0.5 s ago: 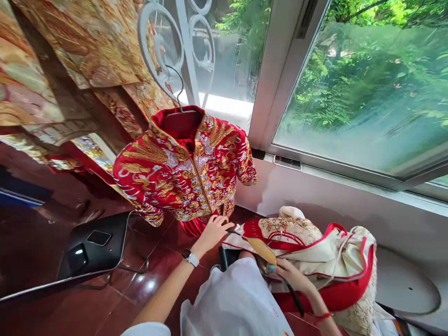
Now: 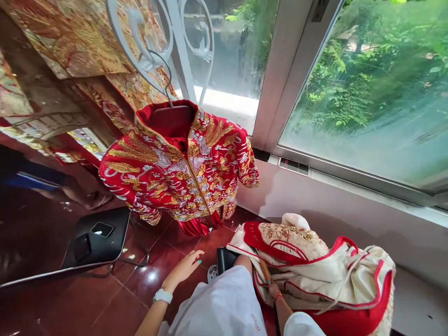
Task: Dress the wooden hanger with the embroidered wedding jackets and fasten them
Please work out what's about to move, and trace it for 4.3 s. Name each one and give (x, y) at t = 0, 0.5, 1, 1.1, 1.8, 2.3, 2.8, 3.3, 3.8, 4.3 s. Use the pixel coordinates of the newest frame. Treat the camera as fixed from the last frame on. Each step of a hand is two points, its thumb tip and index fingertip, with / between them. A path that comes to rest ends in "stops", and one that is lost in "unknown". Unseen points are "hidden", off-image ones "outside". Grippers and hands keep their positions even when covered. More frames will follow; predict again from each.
red and gold embroidered jacket: (186, 168) (188, 172) (186, 182) (185, 182) (192, 179) (194, 182) (203, 179) (202, 176) (197, 180) (191, 176)
left hand: (198, 261)/(205, 254) (182, 177)/(187, 159) (182, 160)/(189, 155) (183, 159)/(191, 157) (210, 221)/(215, 222) (217, 241)/(221, 241) (219, 241)/(223, 240) (215, 233)/(216, 230) (212, 235)/(214, 239) (192, 225)/(194, 213)

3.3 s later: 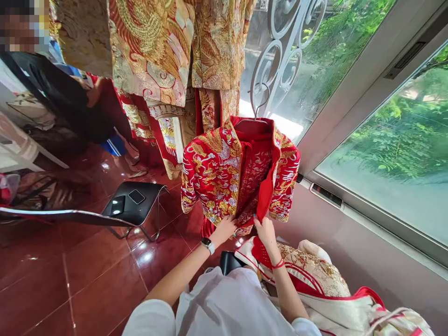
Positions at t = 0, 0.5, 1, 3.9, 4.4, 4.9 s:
red and gold embroidered jacket: (239, 177) (234, 180) (233, 174) hidden hidden (359, 304)
red embroidered pleated skirt: (249, 191) (249, 191) (249, 191) (229, 184) (233, 174) (236, 181)
left hand: (236, 232)/(236, 230) (234, 232)/(234, 236) (222, 216)/(227, 206) (197, 157)/(195, 154) (202, 162)/(200, 155) (237, 159)/(240, 152)

